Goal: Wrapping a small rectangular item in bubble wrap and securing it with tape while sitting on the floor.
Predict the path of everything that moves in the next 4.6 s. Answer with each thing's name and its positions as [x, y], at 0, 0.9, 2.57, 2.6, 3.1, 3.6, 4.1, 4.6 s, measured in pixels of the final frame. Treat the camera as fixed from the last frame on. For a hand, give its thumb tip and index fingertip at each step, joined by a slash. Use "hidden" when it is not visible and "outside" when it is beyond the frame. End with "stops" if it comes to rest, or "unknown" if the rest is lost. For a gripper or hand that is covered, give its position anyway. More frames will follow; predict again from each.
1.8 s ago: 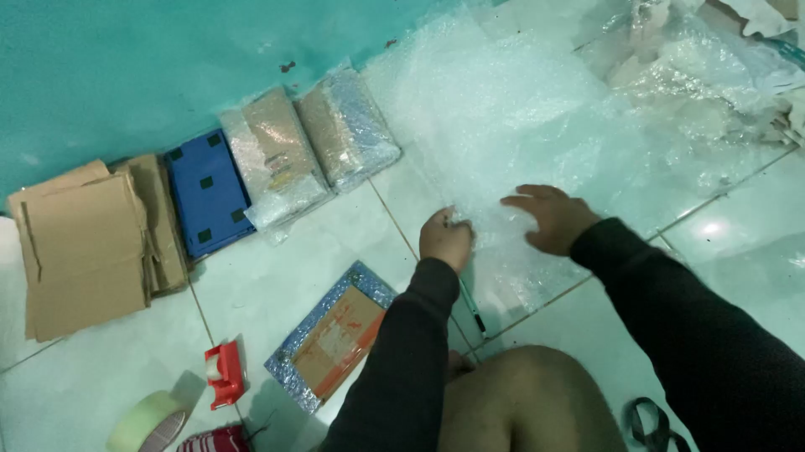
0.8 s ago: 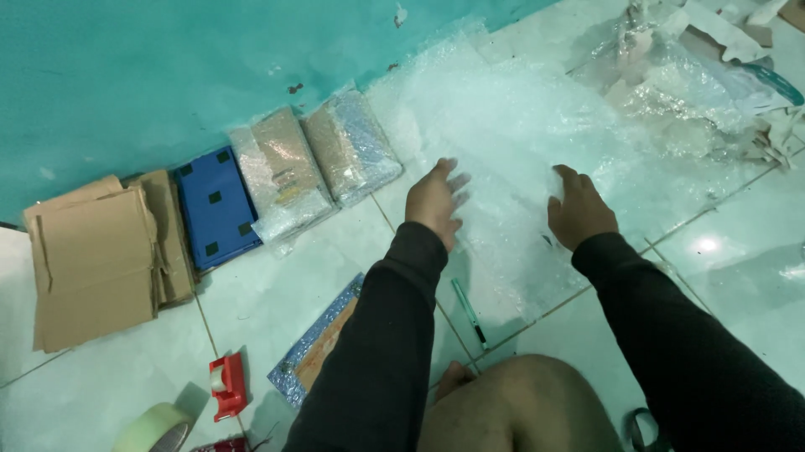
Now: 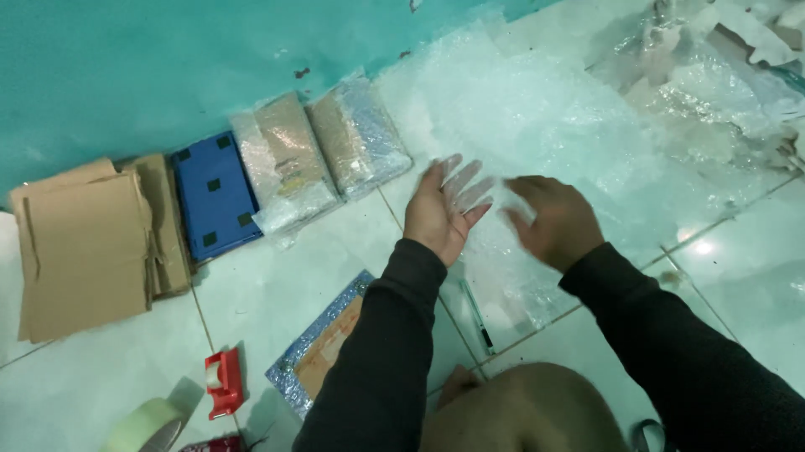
clear bubble wrap sheet: [522, 213] hidden outside outside outside outside [364, 342] [376, 315]
blue plate with cardboard cover: [320, 344] [320, 344] [320, 344] [320, 344] [358, 339] [363, 341] [599, 198] [420, 243]
left hand: [433, 167]/[454, 157] [542, 257]/[516, 203] outside outside unknown

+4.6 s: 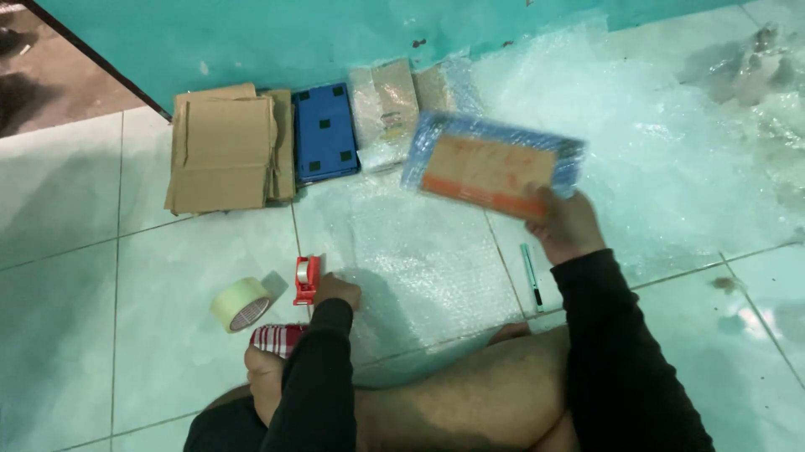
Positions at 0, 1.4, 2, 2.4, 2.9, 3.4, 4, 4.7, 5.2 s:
clear bubble wrap sheet: [421, 270] [395, 250] stops
blue plate with cardboard cover: [493, 167] [396, 227] [397, 229] stops
left hand: [355, 299]/[339, 281] [382, 244]/[342, 241] [382, 244]/[341, 241] [383, 246]/[342, 243] [385, 246]/[343, 244] [384, 246]/[344, 243] [382, 242]/[343, 242] [383, 247]/[344, 244] [386, 247]/[345, 247]
right hand: [533, 189]/[543, 190] [430, 229]/[462, 220] [430, 232]/[462, 220] [430, 233]/[459, 221] [431, 233]/[459, 218] [433, 231]/[460, 215] [434, 231]/[459, 213] [429, 236]/[457, 211] [426, 237]/[456, 213]

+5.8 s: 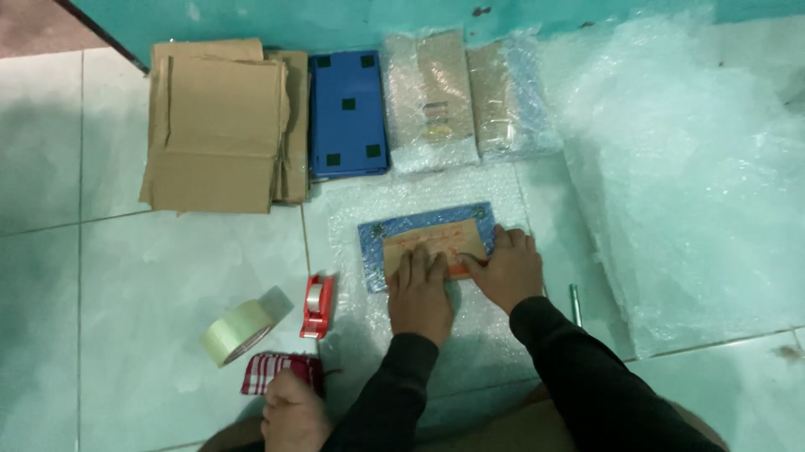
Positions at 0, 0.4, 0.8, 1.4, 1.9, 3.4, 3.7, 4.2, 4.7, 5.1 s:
blue plate with cardboard cover: [428, 246] [425, 248] [426, 248] [409, 251] [423, 250] stops
red tape dispenser: [317, 305] [317, 305] [317, 305] [317, 305] [331, 298] [327, 262] [311, 259] stops
left hand: [445, 291]/[440, 259] [446, 294]/[442, 259] [447, 294]/[442, 258] [436, 292]/[424, 264] [311, 286]/[299, 267] [303, 254]/[304, 233] [285, 248]/[286, 231] [276, 244]/[279, 233] stops
right hand: [462, 257]/[499, 230] [460, 202]/[461, 171] [459, 199]/[462, 175] [426, 247]/[426, 236] [347, 324]/[345, 327] [330, 284]/[331, 295] [320, 293]/[327, 305] stops

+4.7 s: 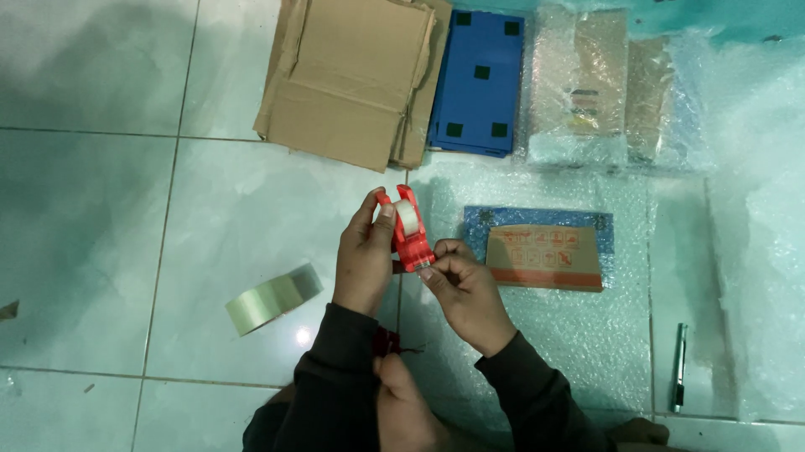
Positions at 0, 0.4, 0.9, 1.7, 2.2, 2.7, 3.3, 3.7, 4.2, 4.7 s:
clear bubble wrap sheet: [535, 299] [535, 299] [535, 299] [535, 292] [529, 288] [531, 283] [530, 297] [530, 297] [530, 298] [522, 296]
red tape dispenser: [406, 227] [406, 227] [413, 226] [359, 235] [356, 245] stops
left hand: [385, 204]/[379, 193] [383, 202]/[377, 192] [383, 202]/[379, 193] [353, 232]/[332, 220] [442, 195]/[428, 173] [474, 176]/[479, 167] [463, 220]/[465, 221] [470, 229]/[483, 214] [484, 234]/[480, 232] [484, 235]/[481, 230]
right hand: [421, 271]/[424, 285] [420, 269]/[423, 280] [422, 260]/[433, 264] [504, 170]/[467, 142] [506, 159]/[474, 121] [517, 187]/[492, 141] [589, 224]/[573, 178] [598, 234]/[591, 189] [577, 221]/[582, 214] [500, 229]/[519, 199]

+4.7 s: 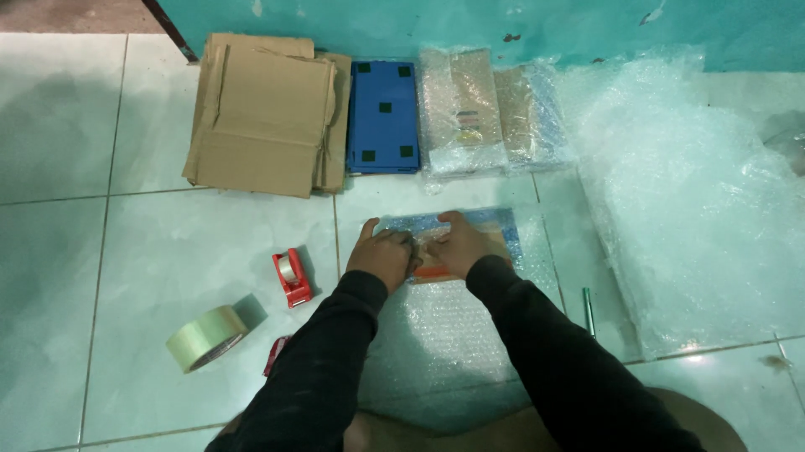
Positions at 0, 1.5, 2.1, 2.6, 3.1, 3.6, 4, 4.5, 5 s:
red tape dispenser: [292, 276] [292, 276] [286, 272] [310, 281] [323, 270] [336, 257] [339, 256] [324, 258] [317, 255]
left hand: [410, 255]/[408, 252] [408, 252]/[406, 252] [295, 269]/[272, 238] [292, 262]/[305, 262] [293, 260]/[287, 236] [307, 248]/[308, 227] [317, 250]/[310, 225] [295, 248]/[289, 230] [286, 247]/[280, 230]
right hand: [424, 248]/[436, 221] [429, 248]/[461, 216] [384, 273]/[397, 268] [309, 328]/[328, 290] [317, 305]/[334, 284] [349, 283]/[344, 274] [346, 273]/[346, 282] [329, 284]/[331, 297] [332, 288]/[337, 298]

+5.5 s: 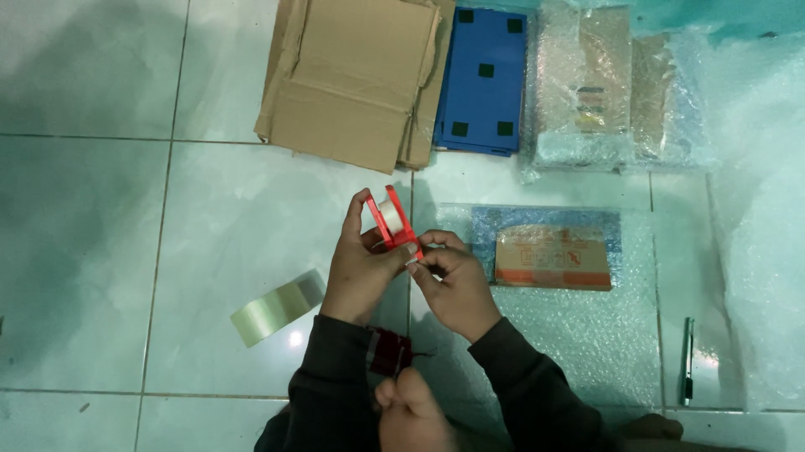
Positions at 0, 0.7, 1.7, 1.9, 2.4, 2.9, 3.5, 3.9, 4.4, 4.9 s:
clear bubble wrap sheet: [553, 304] [553, 304] [537, 293] [534, 295] [530, 294] [530, 302] [530, 299] [530, 297] [526, 299] [525, 289]
blue plate with cardboard cover: [547, 247] [547, 247] [529, 243] [529, 244] [528, 245] [531, 247] [531, 245] [530, 245] [527, 244] [526, 237]
red tape dispenser: [394, 222] [360, 255] [393, 244] stops
left hand: [413, 249]/[363, 197] [381, 260]/[326, 230] [572, 276]/[578, 235] [569, 274]/[572, 237] [576, 267]/[574, 240] [572, 272]/[577, 242] [571, 273]/[577, 239] [570, 277]/[575, 241] [568, 272]/[571, 244] [565, 326]/[541, 291]
right hand: [412, 266]/[417, 275] [613, 279]/[637, 238] [605, 244]/[621, 236] [600, 240]/[617, 234] [587, 238]/[612, 237] [593, 241]/[614, 241] [593, 235]/[618, 243] [592, 249]/[624, 241] [595, 227]/[629, 234] [562, 274]/[582, 201]

